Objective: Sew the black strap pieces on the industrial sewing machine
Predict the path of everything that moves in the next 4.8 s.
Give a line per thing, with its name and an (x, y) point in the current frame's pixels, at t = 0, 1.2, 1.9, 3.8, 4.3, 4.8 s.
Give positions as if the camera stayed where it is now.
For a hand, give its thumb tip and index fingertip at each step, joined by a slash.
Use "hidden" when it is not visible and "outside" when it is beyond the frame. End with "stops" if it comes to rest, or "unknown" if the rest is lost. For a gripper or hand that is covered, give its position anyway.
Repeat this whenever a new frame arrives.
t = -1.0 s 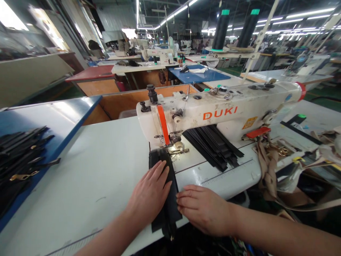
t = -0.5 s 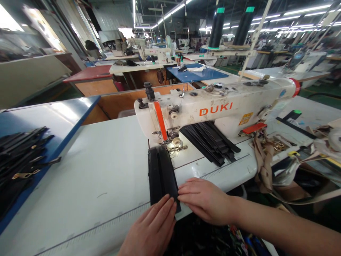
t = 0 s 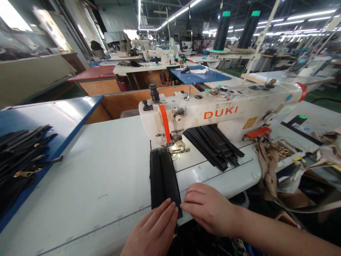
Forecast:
black zipper panel with gold pull: (164, 183) (163, 174) (161, 155) (128, 116) hidden hidden
left hand: (169, 227)/(180, 216) (159, 206)/(176, 192) (163, 166)/(168, 159) (120, 142)/(117, 135) outside outside
right hand: (191, 213)/(180, 211) (181, 193)/(177, 193) (174, 161)/(174, 163) unknown

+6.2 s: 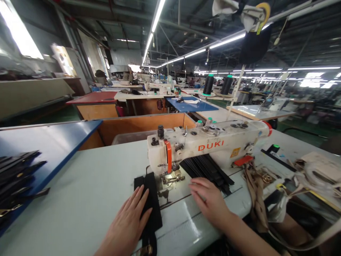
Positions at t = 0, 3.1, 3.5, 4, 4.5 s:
black zipper panel with gold pull: (149, 205) (135, 221) (135, 221) (142, 215) (143, 214)
black strap strip: hidden (147, 242) (149, 244) (150, 218) (149, 219)
right hand: (195, 192)/(188, 188) (149, 249)/outside (146, 224)/(152, 239) (155, 247)/(147, 220) (154, 229)/(151, 223)

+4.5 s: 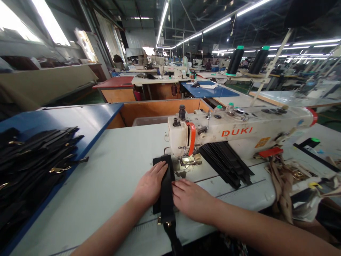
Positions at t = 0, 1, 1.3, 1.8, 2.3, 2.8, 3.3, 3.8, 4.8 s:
black zipper panel with gold pull: (163, 188) (172, 220) (173, 219) (174, 218) (174, 216) (174, 216) (173, 216) (172, 219) (180, 196)
black strap strip: (167, 192) (179, 225) (180, 222) (181, 221) (180, 219) (180, 219) (180, 220) (180, 221) (187, 200)
left hand: (159, 177)/(168, 166) (170, 201)/(180, 181) (171, 195)/(179, 179) (171, 196)/(179, 178) (171, 195)/(179, 179) (171, 196)/(179, 178) (169, 189)/(179, 179) (170, 188)/(179, 178) (179, 173)/(184, 168)
right hand: (172, 201)/(170, 196) (182, 225)/(174, 206) (182, 232)/(174, 209) (185, 233)/(175, 211) (185, 233)/(175, 212) (185, 232)/(175, 211) (182, 221)/(176, 204) (179, 197)/(180, 198) (183, 181)/(185, 184)

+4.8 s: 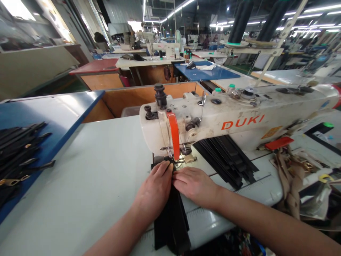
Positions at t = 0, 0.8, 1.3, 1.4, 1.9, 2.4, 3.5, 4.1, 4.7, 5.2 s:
black zipper panel with gold pull: (168, 207) (164, 202) (166, 201) (165, 201) (166, 202) (167, 200) (165, 198) (164, 176) (165, 163) (148, 168)
black strap strip: (178, 208) (175, 201) (177, 201) (176, 200) (177, 201) (177, 200) (176, 198) (172, 177) (171, 166) (157, 165)
left hand: (169, 176)/(175, 168) (184, 253)/(187, 225) outside/(186, 243) outside/(186, 242) outside/(187, 240) outside/(188, 242) outside/(186, 239) (171, 213)/(180, 201) (169, 173)/(172, 165) (161, 194)/(165, 181)
right hand: (174, 184)/(176, 187) (190, 208)/(181, 201) (201, 241)/(190, 236) (201, 242)/(190, 236) (201, 242)/(190, 236) (202, 242)/(190, 237) (197, 246)/(190, 239) (185, 200)/(185, 200) (179, 171)/(180, 174) (181, 174)/(182, 178)

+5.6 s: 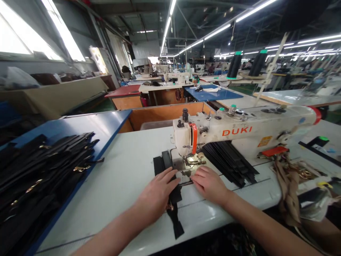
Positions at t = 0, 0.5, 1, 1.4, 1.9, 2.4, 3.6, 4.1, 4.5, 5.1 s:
black zipper panel with gold pull: (166, 178) (146, 215) (161, 205) (162, 202) (162, 202) (163, 196) hidden hidden (167, 194) (167, 194)
black strap strip: (172, 176) (154, 218) (169, 200) (170, 199) (171, 199) (171, 196) hidden hidden (178, 192) hidden
black strap strip: hidden hidden hidden hidden hidden hidden (246, 154) (259, 175) (217, 228) (175, 205)
left hand: (166, 195)/(180, 183) (162, 184)/(162, 180) (162, 168)/(161, 161) (166, 165)/(164, 164) (163, 153)/(161, 150) (160, 181)/(162, 169) unknown
right hand: (193, 179)/(191, 182) (195, 179)/(192, 183) (166, 220)/(160, 203) (167, 219)/(160, 202) (167, 219)/(161, 201) (167, 215)/(164, 197) (254, 157)/(252, 158) (283, 189)/(275, 182) (220, 214)/(208, 190) (171, 214)/(181, 225)

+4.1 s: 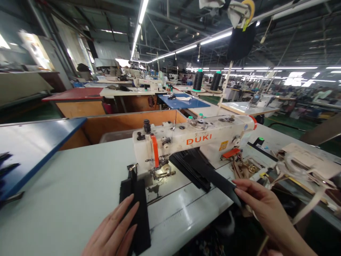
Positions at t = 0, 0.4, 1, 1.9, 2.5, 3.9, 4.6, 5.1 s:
black zipper panel with gold pull: hidden (119, 232) (119, 232) (125, 232) (129, 229) (138, 235) stops
black strap strip: (220, 181) outside (134, 241) (138, 231) (138, 225) (146, 242) stops
right hand: (236, 191)/(232, 185) (178, 240)/(169, 212) outside outside/(141, 239) (142, 219)/(144, 218) (145, 248)/(144, 233) (145, 248)/(145, 233) (145, 246)/(145, 230)

